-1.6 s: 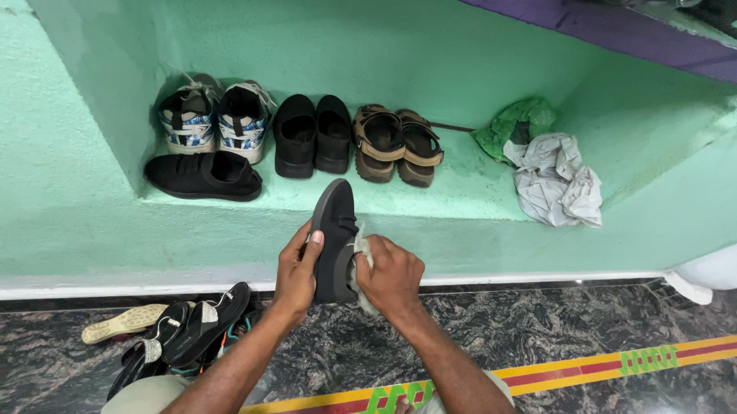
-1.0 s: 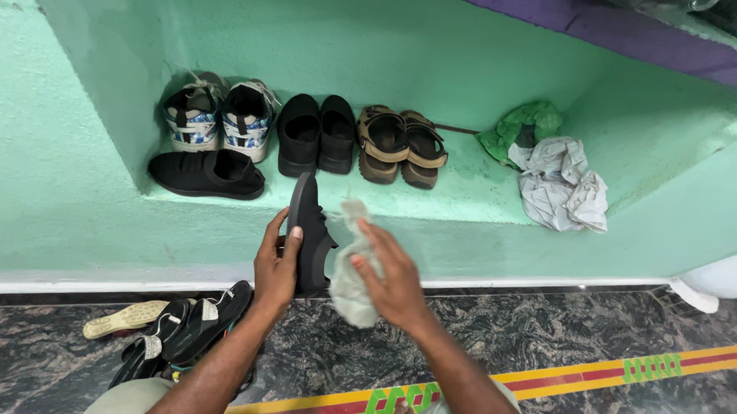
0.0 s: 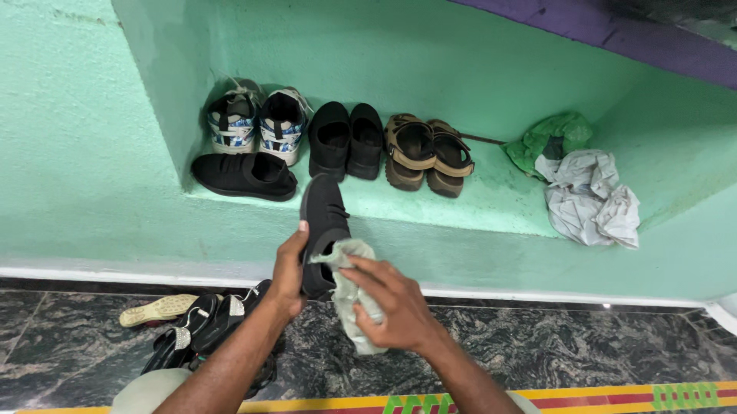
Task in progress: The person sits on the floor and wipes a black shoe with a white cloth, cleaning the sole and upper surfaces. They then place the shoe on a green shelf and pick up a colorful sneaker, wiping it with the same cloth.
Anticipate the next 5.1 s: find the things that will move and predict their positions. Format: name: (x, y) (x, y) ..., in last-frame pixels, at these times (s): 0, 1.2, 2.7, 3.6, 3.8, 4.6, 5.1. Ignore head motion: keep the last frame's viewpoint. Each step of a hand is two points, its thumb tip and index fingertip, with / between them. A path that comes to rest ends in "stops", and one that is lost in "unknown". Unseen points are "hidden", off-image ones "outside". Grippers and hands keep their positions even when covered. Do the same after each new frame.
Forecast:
black slip-on shoe: (324, 230) (346, 239) (310, 231) (359, 271) (346, 318) (349, 298) (353, 264)
white wiping cloth: (355, 293) (348, 327) (373, 286) (423, 226) (355, 267) (372, 251) (412, 225)
left hand: (303, 221)/(331, 229) (335, 242)/(331, 215) (277, 212)/(328, 226) (341, 253)/(357, 260) (357, 283)/(362, 271) (349, 280)/(355, 243) (334, 246)/(355, 254)
right hand: (362, 306)/(347, 267) (337, 315)/(340, 286) (386, 255)/(386, 248) (437, 222)/(442, 214) (364, 267)/(373, 243) (367, 267)/(379, 235) (422, 215)/(444, 202)

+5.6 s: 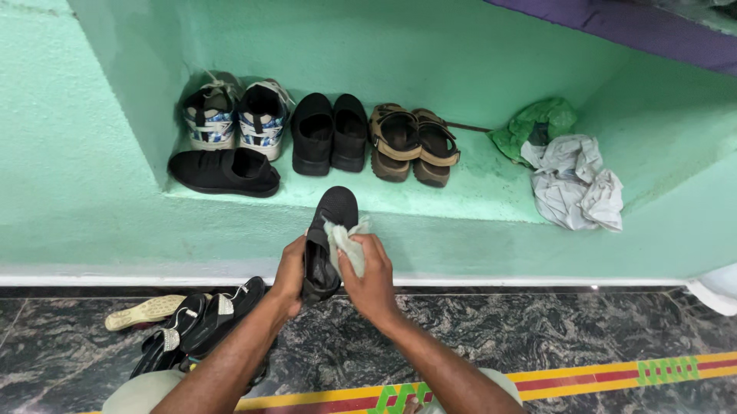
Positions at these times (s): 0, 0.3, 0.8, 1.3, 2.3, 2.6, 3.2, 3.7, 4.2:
black slip-on shoe: (328, 239) (312, 229) (330, 213) (330, 185) stops
white wiping cloth: (347, 245) (333, 287) (347, 287) (365, 230) (362, 225) (374, 231) (359, 225) (366, 229) (309, 262)
left hand: (308, 230)/(330, 238) (292, 227)/(313, 227) (316, 221)/(307, 205) (330, 225)/(304, 200) (295, 215)/(265, 192) (287, 222)/(270, 204) (323, 248)/(306, 198) (318, 240)/(306, 201) (302, 251)/(304, 245)
right hand: (341, 253)/(348, 243) (328, 277)/(325, 268) (343, 265)/(371, 234) (362, 208)/(376, 178) (347, 210)/(377, 189) (368, 222)/(386, 207) (359, 206)/(381, 194) (362, 214)/(382, 202) (304, 290)/(304, 241)

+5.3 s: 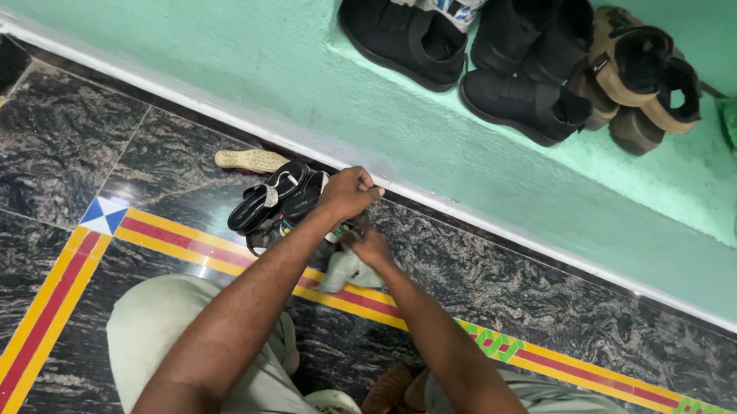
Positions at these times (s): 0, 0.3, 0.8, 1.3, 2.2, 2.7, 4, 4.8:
white wiping cloth: (348, 270) (354, 269) (405, 283) (468, 310) (569, 263) (593, 245) (608, 265) (537, 247)
colorful sneaker with orange sole: (340, 230) (353, 226) (400, 211) (440, 217) (527, 250) (548, 289) (525, 244) (524, 224)
left hand: (382, 193)/(368, 189) (377, 189)/(365, 191) (387, 198)/(391, 215) (452, 218)/(448, 210) (519, 290)/(523, 229) (525, 321)/(543, 266) (517, 265)/(517, 231) (508, 280)/(506, 213)
right hand: (340, 235)/(356, 217) (347, 247)/(355, 232) (404, 260)/(408, 233) (475, 272)/(475, 257) (551, 280)/(553, 244) (653, 233)/(608, 211) (661, 229)/(680, 227) (523, 248)/(535, 231)

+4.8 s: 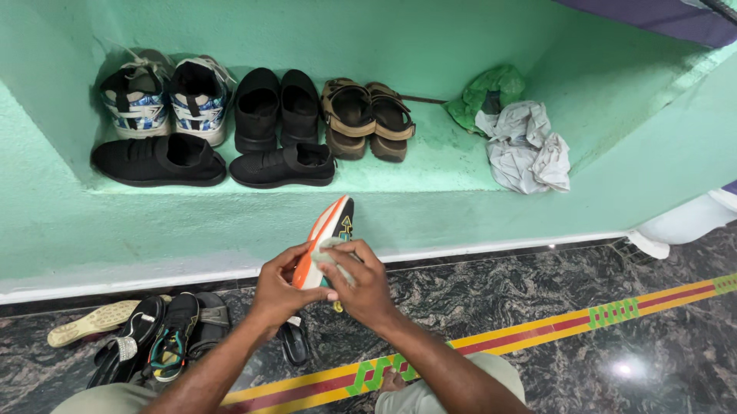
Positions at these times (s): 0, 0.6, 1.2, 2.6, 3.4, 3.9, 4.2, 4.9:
white wiping cloth: (334, 260) (342, 267) (364, 244) (341, 270) (387, 251) (360, 260) (320, 283) (352, 250)
colorful sneaker with orange sole: (327, 247) (332, 252) (341, 276) (327, 265) (337, 260) (323, 280) (298, 245) (317, 262)
left hand: (334, 297)/(314, 246) (337, 303)/(321, 252) (339, 317)/(341, 260) (326, 307)/(319, 256) (315, 296)/(323, 256) (305, 256)/(333, 273) (276, 246)/(304, 251) (292, 241)/(328, 270)
right hand: (324, 266)/(326, 249) (329, 265)/(331, 250) (358, 235)/(370, 225) (334, 264)/(339, 247) (403, 204)/(394, 197) (362, 229)/(370, 199) (326, 264)/(327, 234) (364, 233)/(368, 207)

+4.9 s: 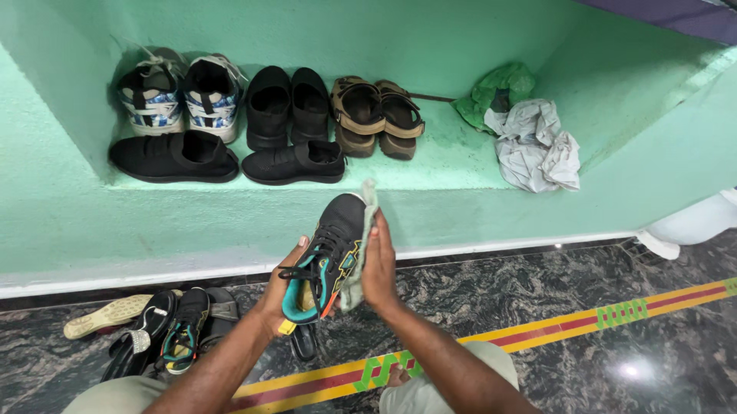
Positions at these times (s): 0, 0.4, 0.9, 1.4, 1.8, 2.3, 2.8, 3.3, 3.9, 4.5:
white wiping cloth: (360, 247) (312, 294) (322, 310) (343, 257) (352, 300) (359, 261) (356, 268) (356, 267) (336, 303) (368, 239)
colorful sneaker with orange sole: (327, 259) (284, 234) (301, 220) (295, 220) (300, 219) (287, 223) (293, 231) (296, 222) (280, 223) (331, 270)
left hand: (303, 238)/(338, 267) (253, 231)/(292, 233) (273, 231)/(292, 218) (264, 226)/(270, 233) (264, 235)/(272, 197) (276, 220)/(256, 216) (271, 213)/(268, 225) (272, 216)/(263, 215) (256, 217)/(287, 216) (318, 247)/(339, 261)
right hand: (373, 231)/(377, 206) (318, 284)/(319, 253) (303, 282)/(322, 254) (324, 269)/(340, 238) (335, 269)/(338, 249) (354, 235)/(354, 229) (344, 243)/(349, 226) (343, 250)/(352, 234) (331, 286)/(313, 269) (367, 220)/(363, 204)

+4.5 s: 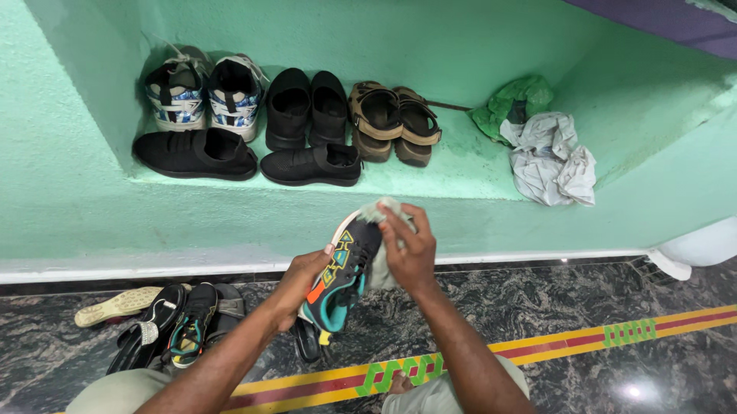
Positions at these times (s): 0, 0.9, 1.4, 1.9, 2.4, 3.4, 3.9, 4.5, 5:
black slip-on shoe: (311, 166) (311, 166) (328, 164) (328, 169) (312, 169) stops
white wiping cloth: (381, 241) (288, 275) (288, 267) (296, 270) (317, 276) (357, 287) (383, 255) stops
colorful sneaker with orange sole: (343, 270) (262, 216) (260, 211) (276, 215) (264, 219) (311, 245) (342, 282) (337, 294) (342, 291)
left hand: (332, 247)/(351, 262) (234, 208)/(262, 204) (234, 202)/(261, 200) (250, 206)/(276, 208) (234, 209)/(263, 209) (278, 228)/(324, 246) (332, 260)/(353, 268) (330, 265)/(350, 278) (331, 262)/(349, 280)
right hand: (381, 223)/(378, 206) (322, 191)/(340, 152) (361, 172)/(353, 186) (365, 179)/(347, 180) (340, 177)/(351, 174) (347, 253)/(343, 228) (375, 259)/(378, 233) (376, 263)/(372, 250) (382, 247)/(380, 230)

